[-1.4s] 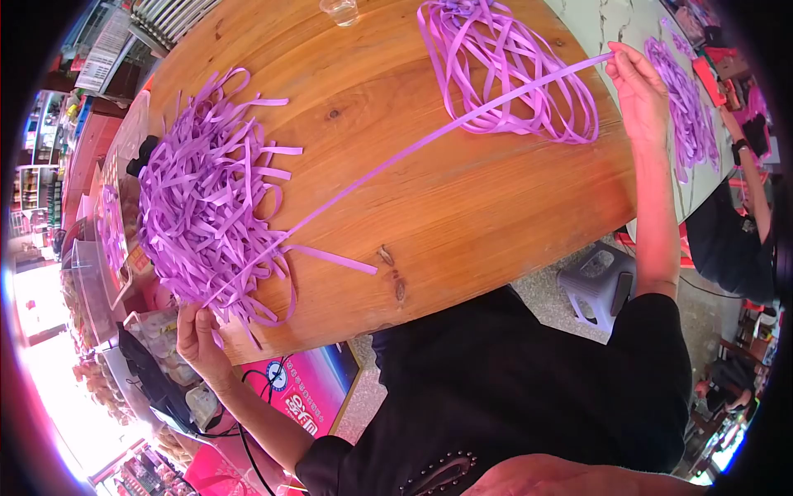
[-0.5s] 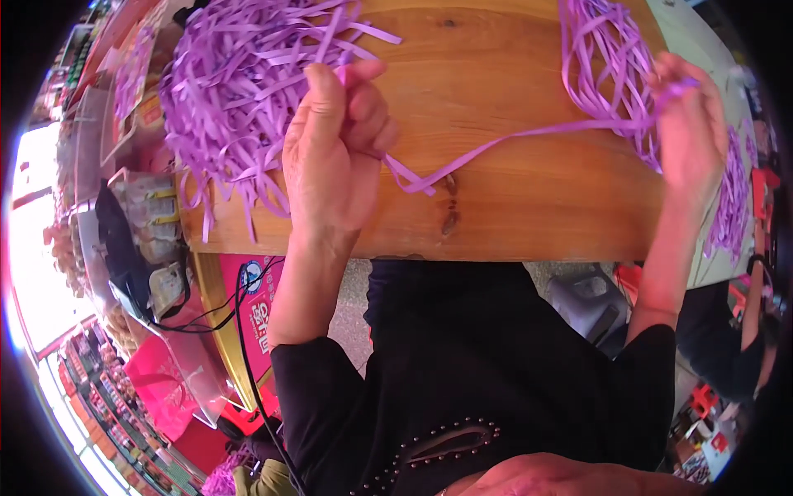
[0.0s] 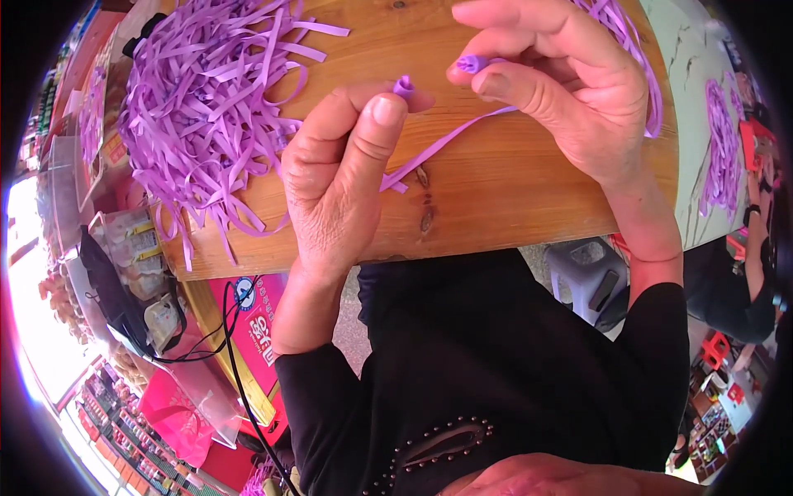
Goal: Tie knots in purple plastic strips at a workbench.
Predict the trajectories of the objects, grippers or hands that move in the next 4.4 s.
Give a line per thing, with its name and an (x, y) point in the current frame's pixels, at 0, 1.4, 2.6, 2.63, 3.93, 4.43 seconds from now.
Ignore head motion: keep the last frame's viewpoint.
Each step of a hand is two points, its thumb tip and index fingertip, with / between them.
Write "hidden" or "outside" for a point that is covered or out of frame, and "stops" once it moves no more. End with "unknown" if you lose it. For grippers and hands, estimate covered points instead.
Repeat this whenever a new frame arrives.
purple ribbon strip with clasp: (436, 146) (456, 108) (447, 112) (446, 112) (441, 103) (438, 101)
left hand: (384, 101)/(408, 87) (451, 124)/(452, 104) (436, 130)/(437, 108) (436, 130)/(438, 108) (435, 122)/(427, 102) (419, 114)/(417, 88)
right hand: (489, 78)/(462, 33) (484, 116)/(478, 87) (486, 114)/(463, 93) (484, 114)/(462, 94) (478, 102)/(461, 74) (470, 105)/(457, 84)

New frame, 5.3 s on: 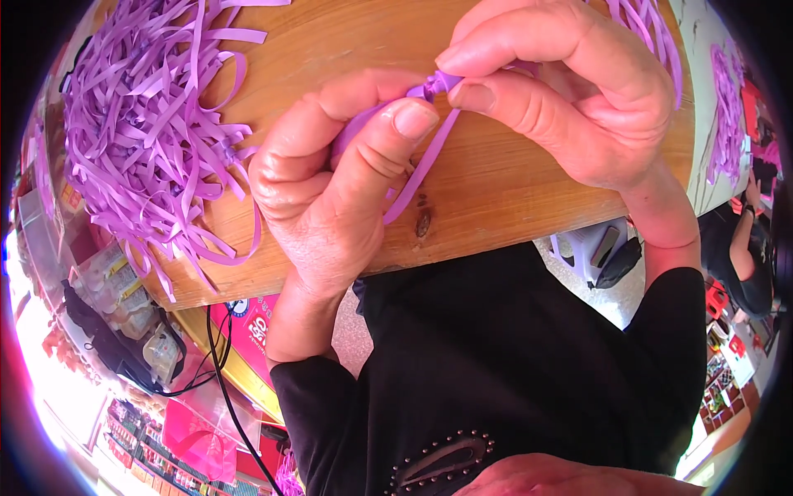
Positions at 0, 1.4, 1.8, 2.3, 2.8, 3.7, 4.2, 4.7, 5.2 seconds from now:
purple ribbon strip with clasp: (436, 87) (442, 121) (444, 127) (466, 134) (465, 135) (437, 94) (453, 106) (459, 117) (467, 96)
left hand: (416, 113)/(410, 68) (431, 145)/(422, 118) (432, 151)/(423, 128) (440, 149)/(438, 124) (448, 143)/(441, 125) (421, 120)/(410, 96) (438, 113)/(423, 92) (467, 129)/(451, 113) (441, 141)/(451, 115)
right hand: (505, 88)/(486, 60) (505, 130)/(487, 99) (513, 154)/(494, 108) (505, 154)/(499, 142) (504, 148)/(494, 125) (478, 134)/(447, 55) (471, 125)/(480, 96) (476, 155)/(487, 114) (492, 155)/(498, 135)

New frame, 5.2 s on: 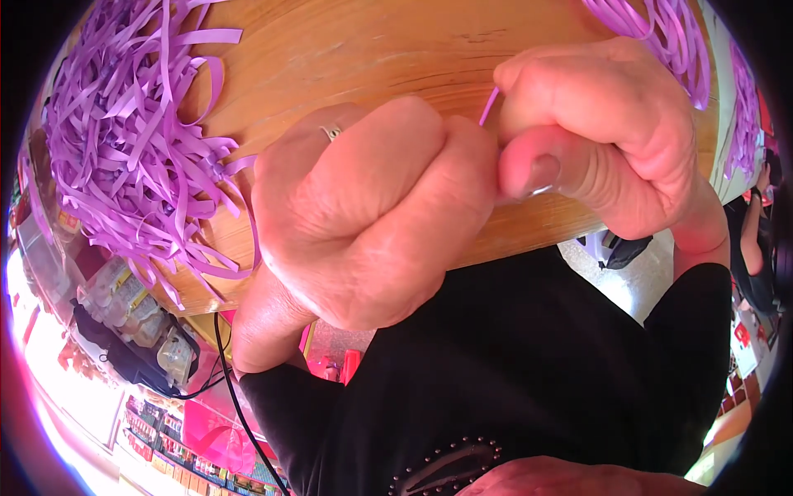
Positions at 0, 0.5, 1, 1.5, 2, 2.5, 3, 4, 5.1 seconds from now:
purple ribbon strip with clasp: (488, 107) (454, 55) outside hidden hidden hidden hidden hidden hidden
purple ribbon strip with clasp: hidden hidden hidden hidden hidden hidden (52, 232) (359, 28) (286, 32)
left hand: (454, 154)/(468, 130) (422, 92)/(433, 71) (363, 56)/(351, 26) (378, 58)/(360, 1) (382, 24)/(383, 8) (463, 91)/(454, 68) (466, 83)/(456, 63) (371, 112)/(70, 133) (302, 39)/(289, 23)
right hand: (523, 208)/(525, 158) outside/(490, 56) unknown

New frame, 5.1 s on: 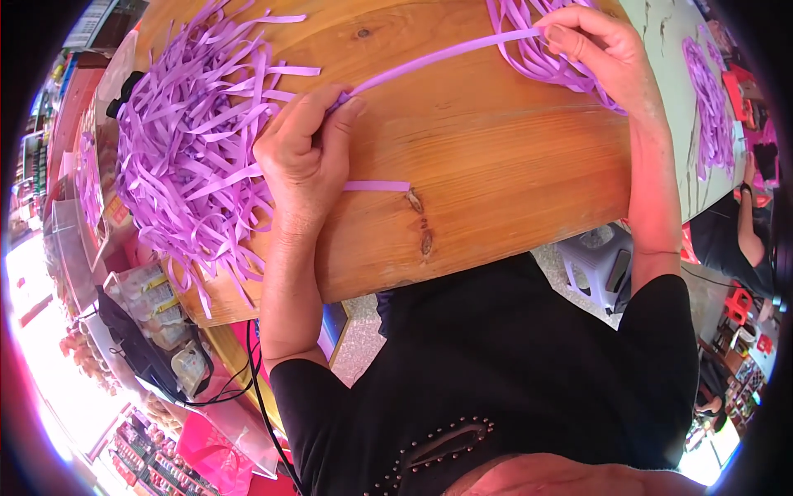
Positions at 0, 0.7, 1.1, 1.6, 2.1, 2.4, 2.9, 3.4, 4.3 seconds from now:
purple ribbon strip with clasp: (347, 95) (322, 95) (339, 82) (356, 76) (348, 71) (361, 87) (366, 96) (376, 90) (374, 100)
left hand: (350, 102)/(344, 91) (518, 79)/(513, 45) (474, 75)/(470, 71) (482, 76)/(478, 73) (470, 72)/(464, 63) (496, 78)/(492, 66) (508, 90)/(505, 75) (500, 82)/(503, 72) (503, 93)/(498, 88)
right hand: (568, 34)/(560, 31) (537, 78)/(526, 58) (565, 32)/(556, 18) (527, 97)/(521, 63) (522, 102)/(506, 91) (526, 102)/(512, 87) (533, 78)/(527, 58) (519, 71)/(508, 48) (540, 95)/(542, 62)

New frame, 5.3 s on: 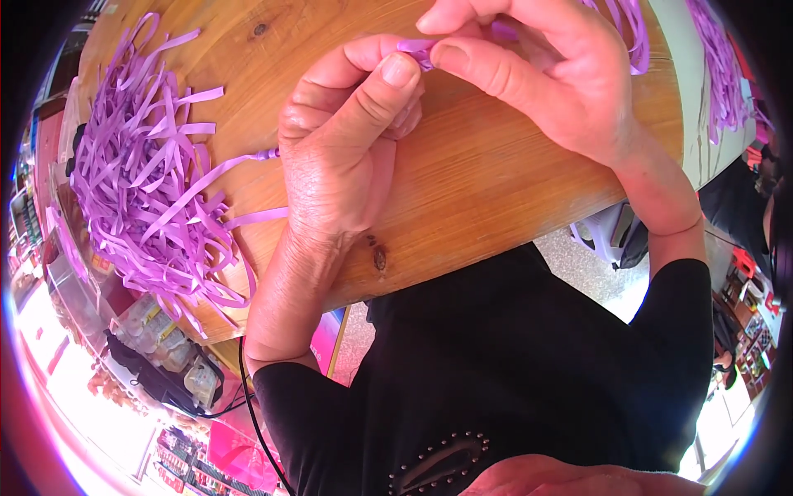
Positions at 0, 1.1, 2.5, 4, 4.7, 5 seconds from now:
purple ribbon strip with clasp: (266, 155) (262, 154) (257, 149) (354, 55) (218, 172) (237, 119)
left hand: (392, 58)/(422, 33) (446, 89)/(443, 57) (428, 84)/(425, 77) (324, 101)/(334, 92) (87, 225)/(76, 196) (121, 235)/(123, 207)
right hand: (465, 61)/(458, 29) (497, 74)/(493, 53) (497, 53)/(489, 32) unknown

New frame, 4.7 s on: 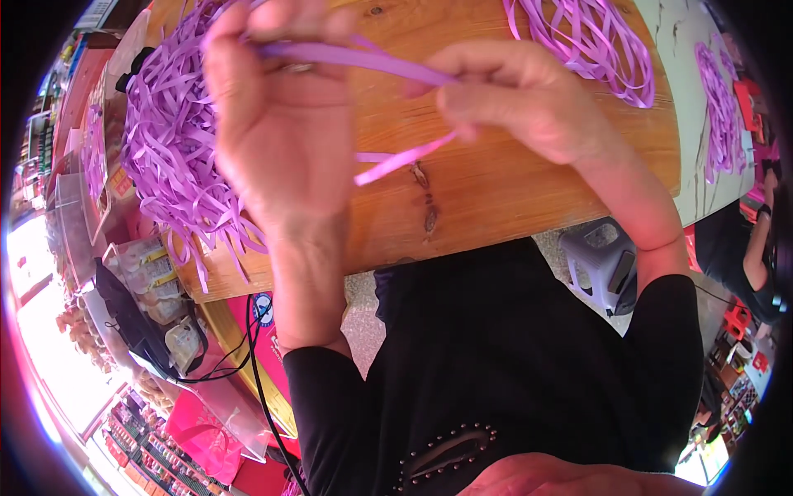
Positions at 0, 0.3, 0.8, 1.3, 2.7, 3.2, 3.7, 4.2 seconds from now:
purple ribbon strip with clasp: (378, 62) (382, 48) (387, 63) (472, 40) (501, 57) (391, 96) (387, 97) (405, 84)
left hand: (214, 53)/(241, 14) (187, 124)/(197, 103) (490, 73)/(481, 27) (472, 31)/(457, 18) (482, 58)/(477, 50) (505, 49)/(499, 31) (510, 61)/(504, 54) (510, 61)/(513, 57)
right hand: (455, 102)/(416, 90) (588, 50)/(576, 39) (525, 68)/(501, 44) (556, 62)/(550, 46) (536, 62)/(537, 51) (534, 70)/(521, 45) (529, 63)/(517, 30) (554, 79)/(537, 50)

